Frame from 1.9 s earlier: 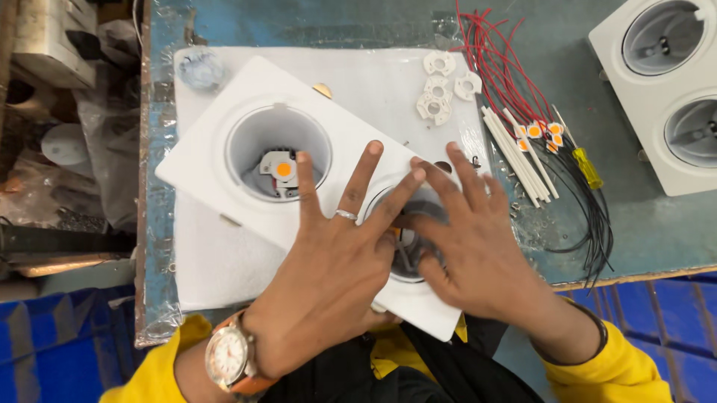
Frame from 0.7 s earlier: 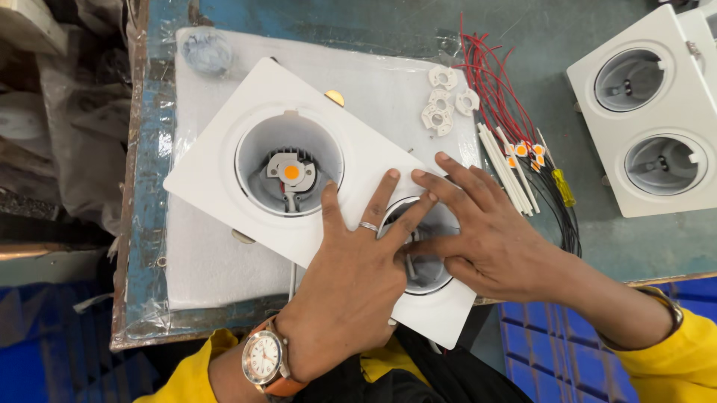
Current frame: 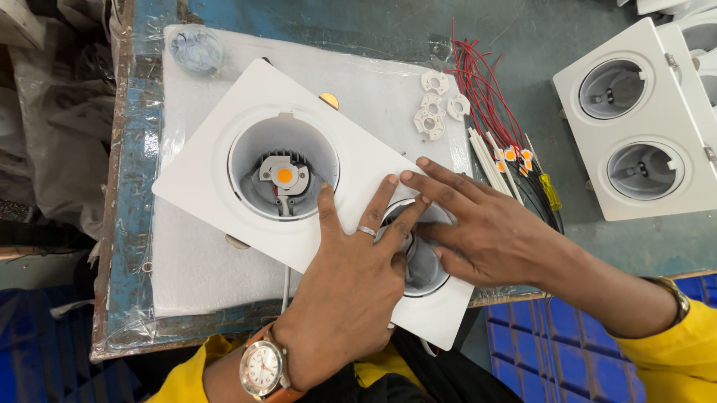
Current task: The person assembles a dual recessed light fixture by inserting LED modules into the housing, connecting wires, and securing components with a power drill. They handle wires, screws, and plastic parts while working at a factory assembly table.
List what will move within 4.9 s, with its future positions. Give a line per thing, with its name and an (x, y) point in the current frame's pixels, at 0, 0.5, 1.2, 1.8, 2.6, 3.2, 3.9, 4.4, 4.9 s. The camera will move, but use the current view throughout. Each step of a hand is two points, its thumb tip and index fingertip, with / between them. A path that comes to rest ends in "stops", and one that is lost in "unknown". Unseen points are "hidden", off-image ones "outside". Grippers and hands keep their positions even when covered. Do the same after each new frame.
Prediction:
white dual recessed light housing with LED modules: (323, 204) (323, 204) (316, 203) (317, 200) (311, 204) (337, 216) (343, 210) stops
small black cable clamp: (469, 174) (469, 174) (469, 174) (469, 174) (469, 174) (501, 188) (440, 276) (442, 275) (432, 268)
left hand: (384, 300)/(391, 256) (433, 362)/(399, 246) (425, 348)/(397, 257) (426, 347)/(402, 283) (420, 318)/(386, 263) (429, 302)/(428, 259) (441, 299)/(445, 276) (439, 289)/(442, 272) (431, 285)/(431, 265)
right hand: (440, 252)/(420, 234) (435, 273)/(420, 248) (431, 275)/(421, 265) (432, 285)/(414, 263) (491, 189)/(496, 176) (507, 197)/(515, 183) (452, 278)/(451, 262) (453, 273)/(452, 265) (449, 269)/(449, 261)

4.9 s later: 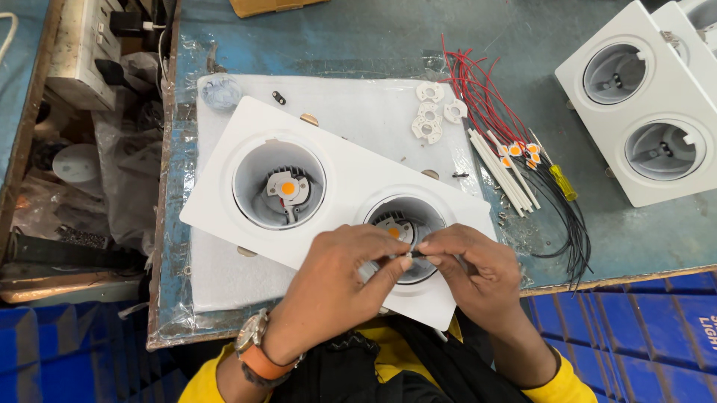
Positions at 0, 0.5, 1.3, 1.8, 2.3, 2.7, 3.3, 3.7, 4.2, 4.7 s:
green electric screwdriver: outside outside outside outside (587, 125) (581, 187) (564, 169) (563, 167) (559, 209) (575, 157)
left hand: (403, 263)/(404, 246) (399, 250)/(392, 258) (386, 254)/(384, 263) (386, 263)/(384, 266) (385, 255)/(380, 266) (384, 249)/(382, 256) (390, 251)/(388, 260) (392, 248)/(389, 257) (390, 247)/(388, 252) (411, 275)/(379, 265)
right hand: (429, 252)/(427, 244) (459, 239)/(482, 200) (521, 38)/outside unknown

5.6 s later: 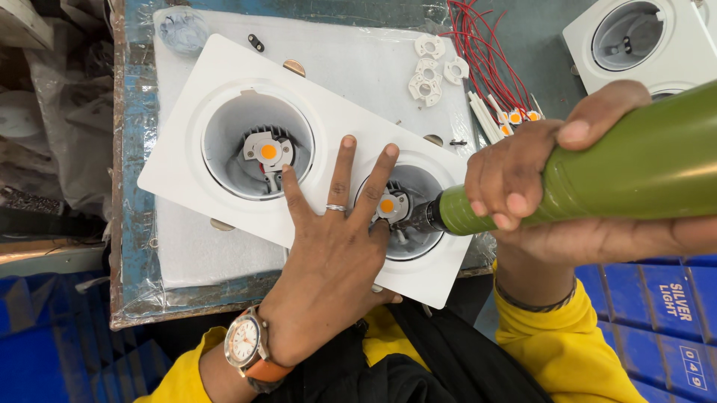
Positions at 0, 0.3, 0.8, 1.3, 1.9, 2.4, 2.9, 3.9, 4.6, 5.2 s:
green electric screwdriver: (594, 174) (590, 193) (582, 201) (563, 236) (571, 222) (554, 215) (532, 230) (552, 217) (581, 215) (559, 215)
left hand: (392, 305)/(371, 247) (392, 300)/(378, 246) (389, 288)/(373, 252) (380, 289)/(368, 260) (380, 288)/(366, 260) (375, 279)/(363, 266) (376, 271)/(365, 263) (374, 271)/(362, 266) (407, 316)/(373, 248) (398, 310)/(395, 229)
right hand: outside/(581, 148) outside/(568, 169) (680, 296)/(492, 180) (667, 326)/(497, 209) outside/(605, 189) outside/(606, 163) outside/(579, 183) outside/(635, 157) outside/(646, 179) outside/(648, 173)

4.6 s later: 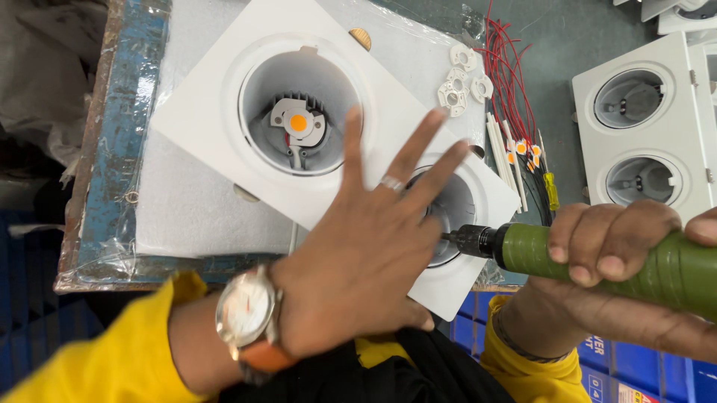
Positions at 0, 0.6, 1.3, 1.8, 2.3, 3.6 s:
green electric screwdriver: (622, 264) (612, 261) (631, 258) (613, 244) (613, 257) (628, 259)
left hand: (426, 330)/(401, 254) (409, 321)/(415, 237) (395, 264)/(382, 238) (370, 297)/(402, 219) (376, 300)/(391, 233) (430, 330)/(384, 240)
right hand: outside/(668, 240) outside/(679, 237) outside/(691, 251) outside/(638, 206) outside/(656, 211) outside/(703, 226)

